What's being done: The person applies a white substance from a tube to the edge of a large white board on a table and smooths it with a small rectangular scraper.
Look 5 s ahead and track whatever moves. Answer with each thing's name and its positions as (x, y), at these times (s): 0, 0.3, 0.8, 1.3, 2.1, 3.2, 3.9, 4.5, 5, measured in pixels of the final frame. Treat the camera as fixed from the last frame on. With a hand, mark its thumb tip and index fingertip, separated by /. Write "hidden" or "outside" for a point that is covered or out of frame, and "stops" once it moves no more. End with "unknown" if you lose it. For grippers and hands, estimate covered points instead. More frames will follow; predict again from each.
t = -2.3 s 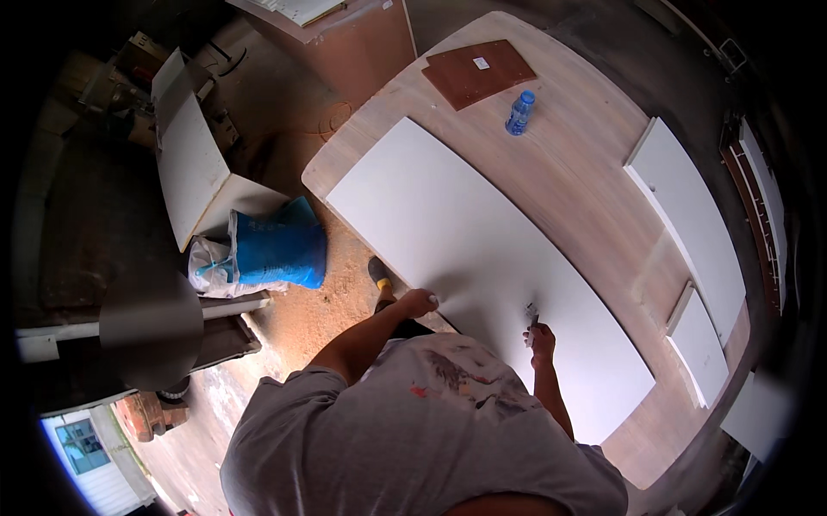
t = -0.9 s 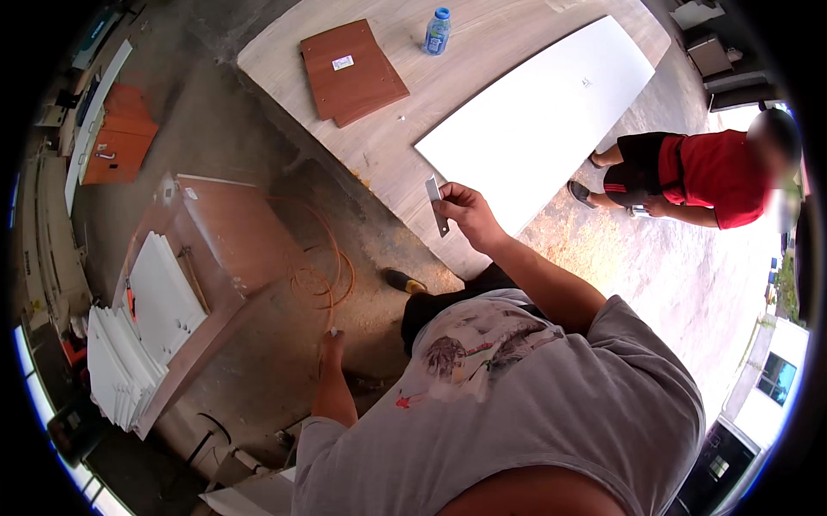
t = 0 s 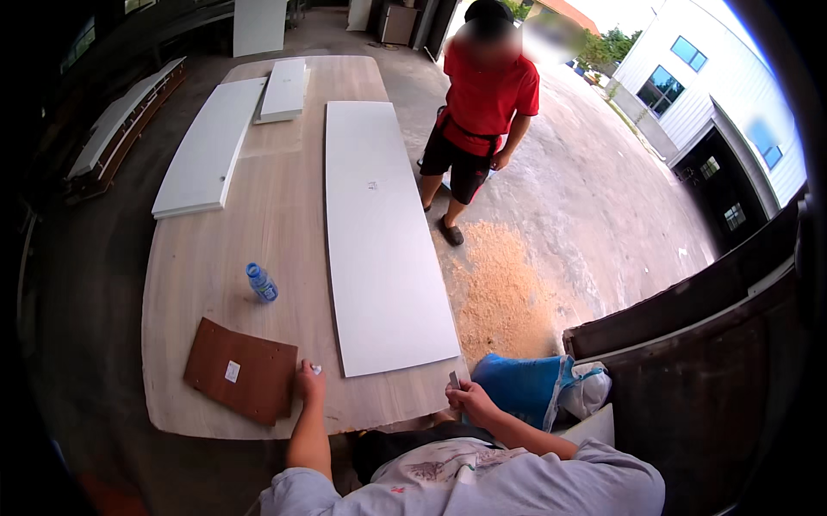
small white tube: (315, 369) (331, 360) (498, 414) (572, 430) (587, 415) (593, 390) (589, 389) (590, 384) (590, 376)
small rectangular metal scraper: (455, 383) (470, 397) (523, 421) (601, 433) (612, 419) (610, 395) (601, 393) (595, 386) (602, 385)
small white tube cap: hidden hidden (515, 427) (594, 431) hidden hidden hidden hidden hidden
left hand: (326, 369)/(315, 364) (346, 364)/(339, 361) (514, 416)/(507, 427) (574, 436)/(573, 433) (590, 421)/(586, 422) (598, 388)/(597, 393) (596, 384)/(595, 392) (595, 382)/(595, 385) (595, 382)/(595, 384)
right hand: (454, 393)/(456, 393) (458, 409)/(459, 406) (517, 430)/(519, 423) (591, 435)/(592, 428) (608, 419)/(604, 422) (608, 398)/(609, 398) (598, 397)/(599, 396) (596, 390)/(591, 392) (603, 388)/(600, 387)

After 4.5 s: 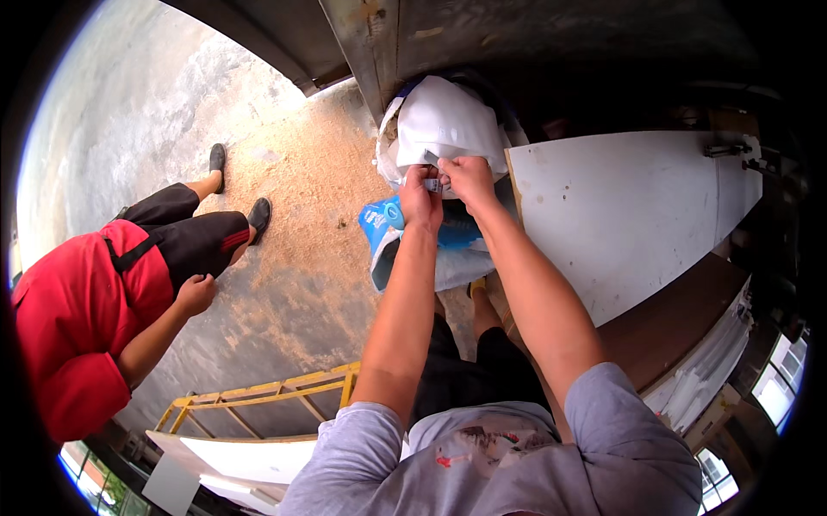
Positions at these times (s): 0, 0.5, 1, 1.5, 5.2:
small white tube: (428, 184) (406, 180) (406, 170) hidden hidden
small rectangular metal scraper: (433, 160) (436, 158) (440, 175) (440, 181) hidden
right hand: (442, 161)/(445, 176) (444, 158)/(440, 164) (437, 168)/(435, 179) (449, 189)/(453, 201) unknown

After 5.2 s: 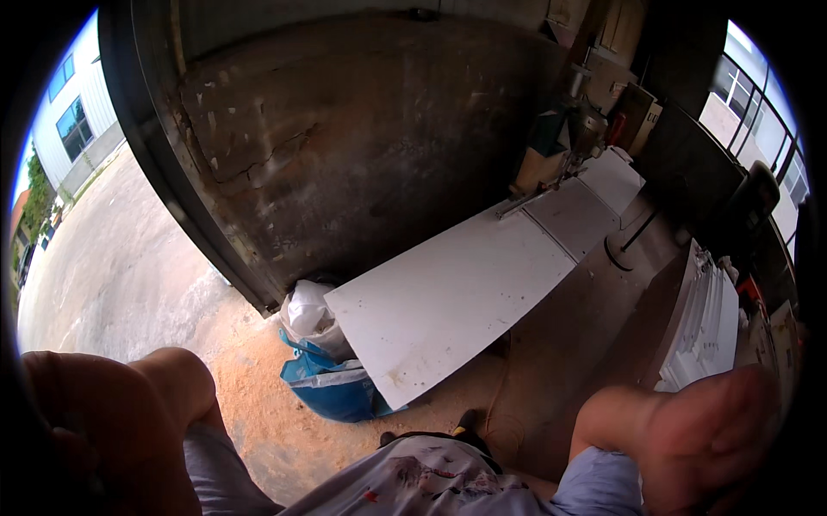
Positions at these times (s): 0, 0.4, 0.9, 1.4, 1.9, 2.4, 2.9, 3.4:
small white tube: hidden hidden (606, 314) (644, 262) (671, 242) (686, 258) (695, 273) hidden
small rectangular metal scraper: hidden hidden (617, 323) (660, 270) (682, 254) (690, 265) (695, 275) hidden

